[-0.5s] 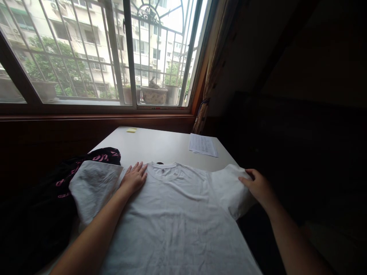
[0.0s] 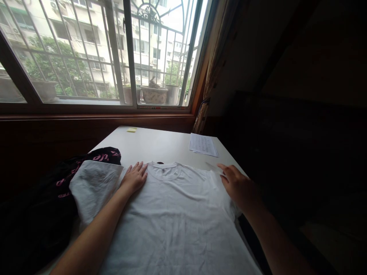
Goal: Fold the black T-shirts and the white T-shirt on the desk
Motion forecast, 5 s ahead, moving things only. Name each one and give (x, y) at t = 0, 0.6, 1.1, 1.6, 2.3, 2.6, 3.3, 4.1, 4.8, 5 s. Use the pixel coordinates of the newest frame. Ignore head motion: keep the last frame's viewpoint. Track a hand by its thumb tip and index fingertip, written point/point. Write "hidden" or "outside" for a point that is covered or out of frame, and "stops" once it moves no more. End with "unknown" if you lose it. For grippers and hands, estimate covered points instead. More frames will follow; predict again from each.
white T-shirt: (174, 220) (170, 221) (166, 223) (166, 222) (165, 219) (164, 218) (164, 218) (166, 220) stops
left hand: (146, 173)/(147, 165) (145, 173)/(147, 165) (188, 182)/(189, 174) (200, 188)/(198, 180) (188, 185)/(189, 173) (199, 179)/(203, 175) (202, 181)/(202, 169) (193, 186)/(197, 181) (212, 197)/(213, 185) (211, 195)/(213, 185)
right hand: (224, 176)/(218, 166) (230, 207)/(223, 202) (232, 222)/(228, 218) (235, 221)/(231, 217) (235, 222)/(228, 218) (233, 224)/(229, 221) (236, 225)/(231, 224) (221, 230)/(219, 233) (252, 251)/(247, 249) (261, 274)/(258, 268)

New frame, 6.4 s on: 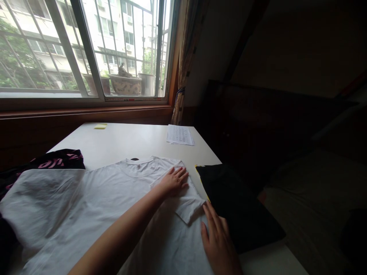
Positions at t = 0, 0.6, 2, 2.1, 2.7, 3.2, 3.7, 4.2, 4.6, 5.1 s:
left hand: (188, 185)/(189, 174) (188, 175)/(187, 166) (184, 162)/(186, 161) (185, 166)/(187, 167) (185, 183)/(190, 174) (187, 183)/(190, 173) (185, 180)/(187, 169) (161, 171)/(164, 162) (116, 175)/(117, 165) (110, 179)/(116, 171)
right hand: (203, 223)/(203, 205) (206, 226)/(197, 207) (204, 225)/(196, 207) (203, 227)/(193, 209) (198, 218)/(190, 214) (196, 219)/(193, 223) (190, 213)/(185, 196) (189, 217)/(186, 197) (189, 205)/(185, 193) (182, 168)/(185, 161)

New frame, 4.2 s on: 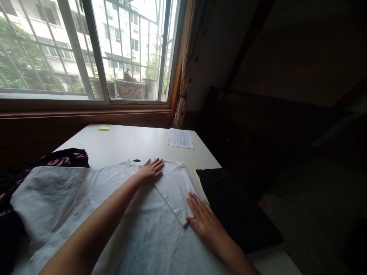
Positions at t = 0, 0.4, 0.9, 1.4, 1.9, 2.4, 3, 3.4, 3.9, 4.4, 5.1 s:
white T-shirt: (139, 219) (140, 219) (140, 220) (142, 219) (153, 217) (148, 218) (145, 219) (144, 220) (138, 221) (142, 220) (143, 220)
left hand: (162, 173)/(165, 164) (118, 175)/(120, 165) (113, 178)/(119, 171) (124, 180)/(125, 169) (136, 175)/(138, 165) (92, 186)/(96, 173) unknown
right hand: (188, 218)/(186, 199) (188, 207)/(185, 194) (182, 170)/(185, 164) (185, 171)/(187, 164) (195, 167)/(194, 161) (176, 177)/(174, 168) (142, 195)/(137, 188) (143, 196)/(137, 188) (143, 196)/(137, 190) (143, 192)/(140, 183) (146, 184)/(143, 178)

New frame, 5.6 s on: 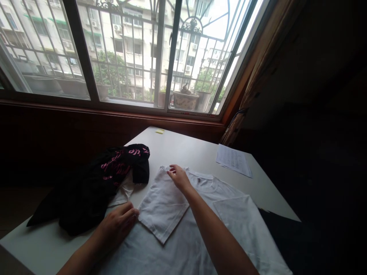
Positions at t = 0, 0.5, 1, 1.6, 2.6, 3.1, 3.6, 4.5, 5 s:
white T-shirt: (189, 231) (186, 223) (185, 221) (185, 223) (186, 225) (191, 226) (190, 227) (186, 225) (186, 228)
left hand: (134, 216)/(139, 217) (133, 216)/(138, 218) (125, 226)/(131, 227) (137, 225)/(146, 207) (135, 228)/(143, 209) (162, 199)/(165, 189) (165, 181)/(164, 171) (165, 172)/(163, 163) (165, 172)/(164, 163)
right hand: (168, 172)/(169, 168) (159, 167)/(158, 160) (157, 167)/(155, 163) (150, 184)/(152, 173) (171, 177)/(170, 168) (233, 213)/(231, 210) (226, 212)/(227, 200) (220, 197)/(221, 188) (220, 217)/(221, 204)

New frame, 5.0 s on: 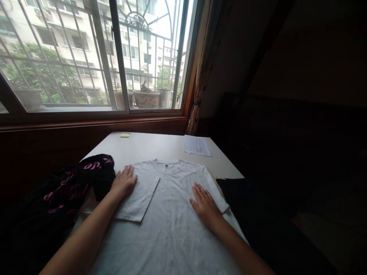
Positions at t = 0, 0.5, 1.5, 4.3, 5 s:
white T-shirt: (165, 222) (166, 224) (167, 226) (174, 231) (192, 233)
left hand: (135, 177)/(133, 168) (135, 177)/(133, 168) (135, 176)/(133, 168) (132, 182)/(129, 173) (135, 214)/(138, 198)
right hand: (191, 199)/(191, 187) (234, 208)/(225, 202) (230, 208)/(226, 205) (279, 260)/(274, 245) (273, 199)/(269, 188)

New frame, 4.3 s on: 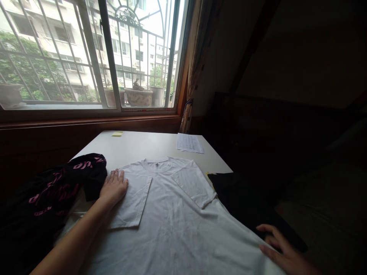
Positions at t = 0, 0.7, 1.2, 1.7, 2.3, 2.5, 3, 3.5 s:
white T-shirt: (167, 224) (185, 224) (183, 225) (179, 223) (178, 221) (178, 222) (178, 222) (181, 216)
left hand: (126, 181)/(122, 171) (129, 211)/(132, 195) (122, 225)/(125, 209) (165, 176)/(167, 168) (152, 169)/(151, 163) (147, 168)/(145, 161) (142, 164)/(141, 164) (124, 161)/(125, 162)
right hand: (260, 241)/(257, 229) (256, 188)/(254, 179) (247, 190)/(245, 185) (268, 223)/(264, 217) (270, 220)/(275, 225) (269, 224)/(270, 220) (279, 230)/(280, 233) (247, 184)/(248, 187)

